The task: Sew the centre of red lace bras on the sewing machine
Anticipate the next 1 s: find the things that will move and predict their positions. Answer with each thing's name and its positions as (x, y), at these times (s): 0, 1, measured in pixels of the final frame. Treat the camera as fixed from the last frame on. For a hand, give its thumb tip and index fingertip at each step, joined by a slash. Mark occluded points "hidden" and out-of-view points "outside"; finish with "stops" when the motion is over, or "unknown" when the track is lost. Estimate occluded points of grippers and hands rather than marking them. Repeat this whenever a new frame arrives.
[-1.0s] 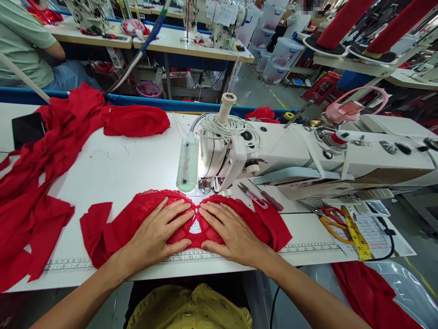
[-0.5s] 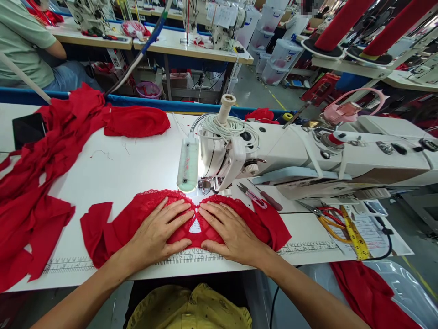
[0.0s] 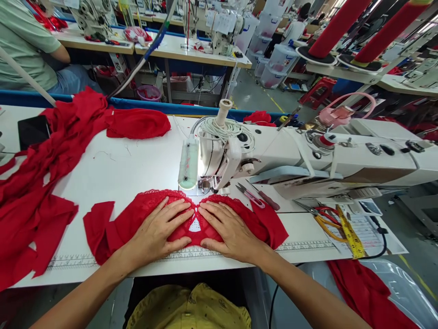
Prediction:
left hand: (186, 234)/(195, 211) (175, 269)/(186, 256)
right hand: (201, 242)/(197, 210) (220, 279)/(212, 266)

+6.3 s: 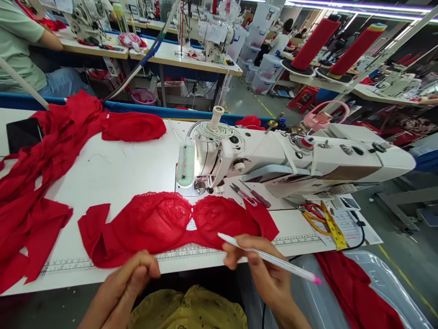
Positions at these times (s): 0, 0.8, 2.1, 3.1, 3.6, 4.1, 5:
white marker pen with pink end: (270, 259) (209, 224) stops
pink pen cap: hidden (168, 217) (167, 217) (167, 218) (168, 224) (168, 224) (173, 251)
left hand: (153, 260)/(153, 265) (189, 229)/(187, 207) (187, 231)/(186, 206) (186, 230)/(187, 206) (185, 232)/(188, 213) (185, 232)/(188, 213) (171, 244)/(189, 231)
right hand: (256, 252)/(243, 243) (198, 228)/(198, 220) (197, 236)/(200, 221) stops

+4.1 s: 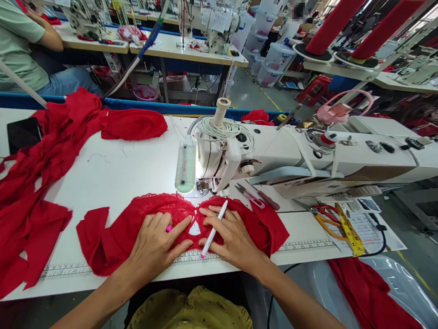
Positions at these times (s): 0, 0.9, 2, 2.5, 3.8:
white marker pen with pink end: (214, 228) (215, 230) (208, 250) (208, 251) (226, 234)
pink pen cap: (168, 228) (174, 259) (167, 258) stops
left hand: (187, 237)/(190, 216) (172, 250)/(191, 236) (175, 251)/(187, 237) stops
right hand: (201, 240)/(202, 227) (200, 240)/(204, 227) (197, 246)/(199, 248) (197, 247)/(199, 250) (203, 229)/(202, 232)

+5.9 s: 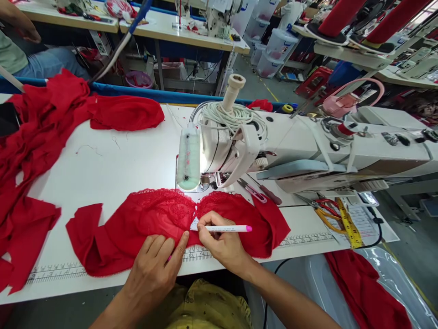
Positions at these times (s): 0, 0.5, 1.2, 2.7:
white marker pen with pink end: (225, 228) (225, 229) (224, 238) (245, 310)
left hand: (176, 248)/(189, 232) (176, 248)/(189, 232) (174, 252)/(189, 236) (187, 323)/(196, 268)
right hand: (200, 226)/(200, 233) (200, 226)/(201, 232) (200, 232)/(201, 240) (219, 311)/(216, 319)

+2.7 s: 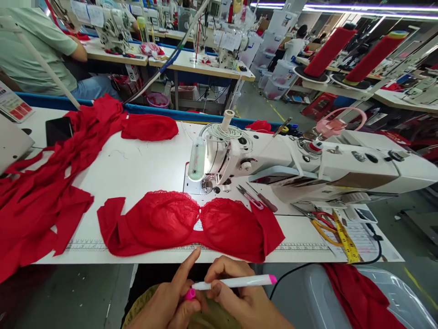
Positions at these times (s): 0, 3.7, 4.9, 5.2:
white marker pen with pink end: (234, 282) (307, 226) (321, 216) hidden
pink pen cap: (191, 293) (328, 237) hidden hidden
left hand: (186, 293)/(197, 248) (178, 253)/(184, 255) unknown
right hand: (213, 280)/(210, 288) (269, 220)/(262, 211) (325, 226)/(313, 215) (324, 215)/(315, 207)

